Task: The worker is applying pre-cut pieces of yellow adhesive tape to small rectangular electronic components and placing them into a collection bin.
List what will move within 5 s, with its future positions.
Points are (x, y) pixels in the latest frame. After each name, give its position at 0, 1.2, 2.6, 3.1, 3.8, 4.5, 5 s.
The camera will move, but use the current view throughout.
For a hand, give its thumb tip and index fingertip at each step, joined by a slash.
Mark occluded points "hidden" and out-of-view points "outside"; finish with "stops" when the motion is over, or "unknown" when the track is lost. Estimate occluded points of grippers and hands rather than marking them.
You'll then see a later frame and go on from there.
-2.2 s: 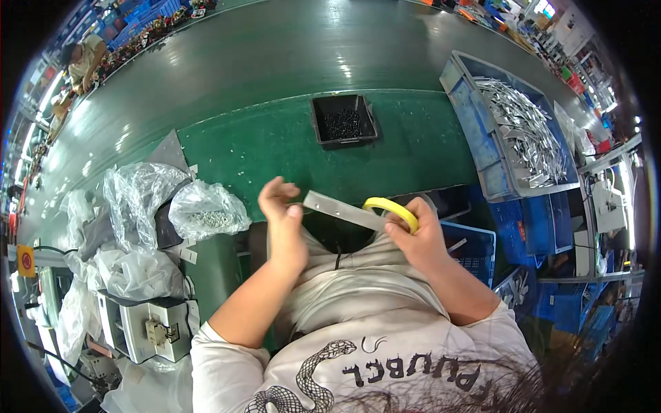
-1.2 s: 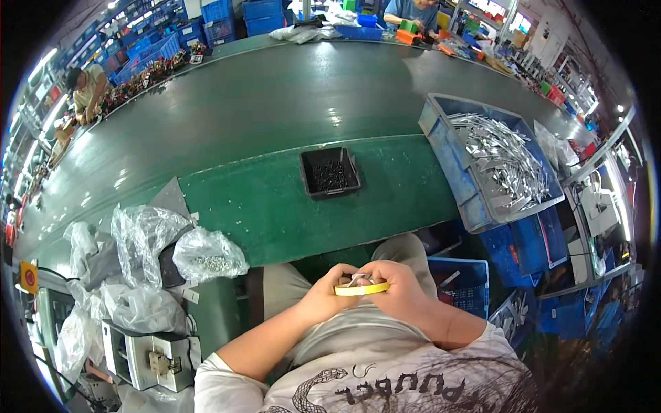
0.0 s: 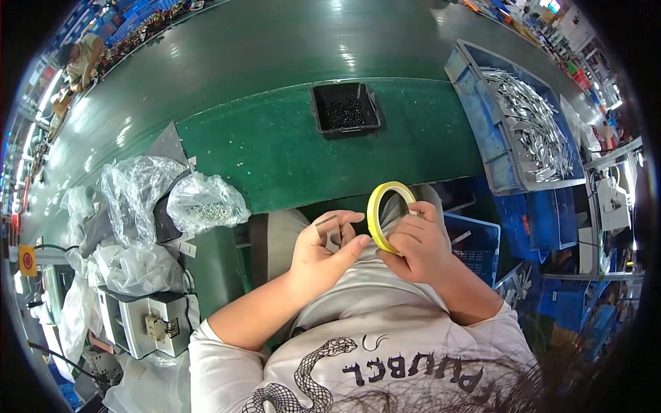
yellow tape roll: (393, 218) (388, 222) (386, 234) stops
flat silver metal strip: (330, 229) (338, 239) (353, 232) (347, 234) (360, 241) stops
left hand: (363, 238)/(361, 218) (363, 240)/(363, 231) (362, 241)/(360, 243) (347, 217)/(360, 223) (357, 232)/(365, 242) stops
right hand: (381, 251)/(392, 244) (375, 257)/(389, 249) (382, 242)/(378, 237) (384, 238)/(384, 235) (380, 237)/(382, 233) stops

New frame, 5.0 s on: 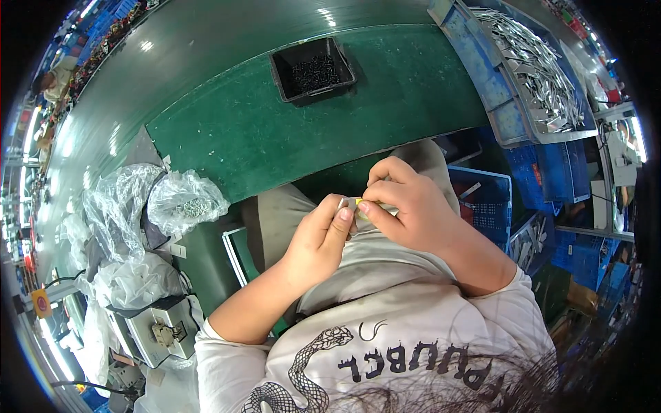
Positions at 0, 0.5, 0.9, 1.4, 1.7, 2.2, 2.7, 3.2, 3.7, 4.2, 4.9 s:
yellow tape roll: (376, 202) (376, 203) (376, 207) (376, 204) (376, 205) (376, 206) (372, 207) (382, 204) (382, 194) (390, 193) (401, 192)
flat silver metal strip: (348, 216) (348, 216) (348, 214) (348, 215) (348, 215) (345, 211) (333, 209) (341, 209) (339, 209) stops
left hand: (345, 209)/(357, 215) (346, 208)/(355, 214) (345, 208)/(352, 214) (347, 209)/(355, 214) (348, 210)/(356, 214) (353, 215)/(348, 218) (343, 202)/(340, 213) (358, 220)/(336, 200) (346, 210)/(333, 199) (338, 212)/(328, 205) (338, 213)/(331, 208)
right hand: (367, 208)/(370, 203) (367, 210)/(371, 205) (367, 213)/(371, 207) (366, 209)/(371, 205) (365, 208)/(370, 204) (364, 211)/(367, 205) (373, 217)/(364, 192) (385, 224)/(368, 211) (387, 225)/(367, 206) (391, 226)/(370, 204) (396, 221)/(375, 200)

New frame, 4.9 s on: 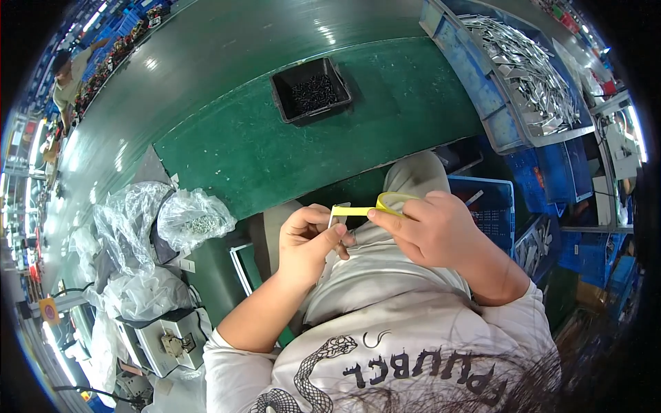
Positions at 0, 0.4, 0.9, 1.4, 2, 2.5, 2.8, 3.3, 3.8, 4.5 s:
yellow tape roll: (399, 205) (397, 206) (396, 206) (399, 201) (391, 207) (393, 213) (392, 212) (387, 210) (383, 195) (363, 79)
flat silver metal strip: (337, 225) (336, 230) (336, 231) (344, 227) (345, 222) (346, 229) (346, 233) (342, 240) (345, 233) (336, 123)
left hand: (339, 227)/(333, 223) (339, 231)/(332, 229) (338, 233)/(331, 230) (343, 223)/(343, 218) (354, 235)/(344, 218) (348, 238)/(355, 219) (345, 237)/(356, 223) (340, 238)/(352, 225) (340, 200)/(349, 209) (332, 75)/(323, 92)
right hand: (394, 233)/(373, 214) (394, 232)/(371, 215) (393, 231)/(368, 214) (392, 222)/(372, 207) (387, 227)/(366, 211) (390, 236)/(366, 224) (390, 237)/(367, 224) (384, 235)/(362, 223) (380, 218)/(354, 203) (368, 84)/(344, 82)

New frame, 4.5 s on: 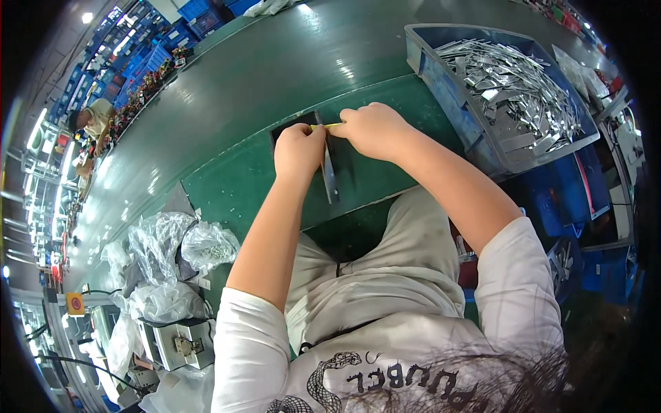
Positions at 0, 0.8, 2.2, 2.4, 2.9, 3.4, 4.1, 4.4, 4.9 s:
yellow tape roll: (349, 127) (380, 119) stops
flat silver metal strip: (327, 168) (315, 151) (426, 247) (459, 240) hidden hidden hidden hidden hidden
flat silver metal strip: hidden hidden hidden hidden hidden hidden (503, 67) (361, 221) (332, 250)
left hand: (321, 127)/(316, 142) (296, 119)/(299, 130) (296, 216)/(300, 205) (297, 214)/(298, 205) (305, 215)/(305, 212) (312, 216)/(310, 211) (337, 230)/(334, 226) (345, 256)/(327, 210) (341, 224)/(343, 241)
right hand: (353, 132)/(333, 131) (370, 146)/(358, 132) (431, 261)/(433, 257) (461, 257)/(461, 257) (495, 108)/(500, 109) (486, 99)/(487, 101) (495, 59)/(498, 56) (385, 224)/(391, 219) (354, 164)/(359, 147)

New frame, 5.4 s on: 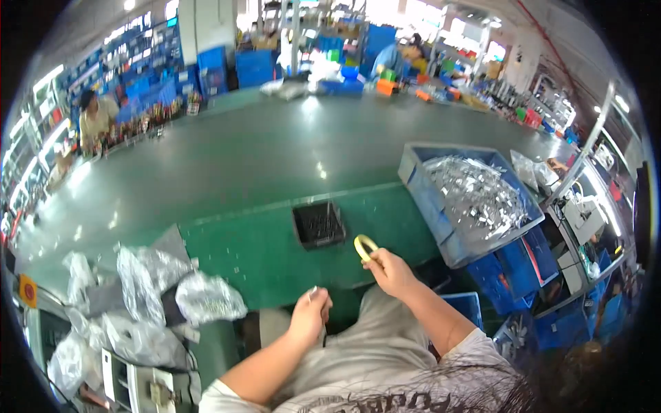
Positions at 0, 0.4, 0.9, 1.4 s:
yellow tape roll: (368, 250) (371, 294) (369, 305) (358, 304)
flat silver metal strip: (319, 314) (327, 316) (331, 324) (330, 324)
left hand: (324, 290)/(326, 304) (344, 312)/(341, 315) (350, 327)/(356, 314) (351, 326)/(357, 316)
right hand: (370, 264)/(372, 262) (371, 320)/(373, 313) (368, 333)/(371, 327) (363, 330)/(365, 324)

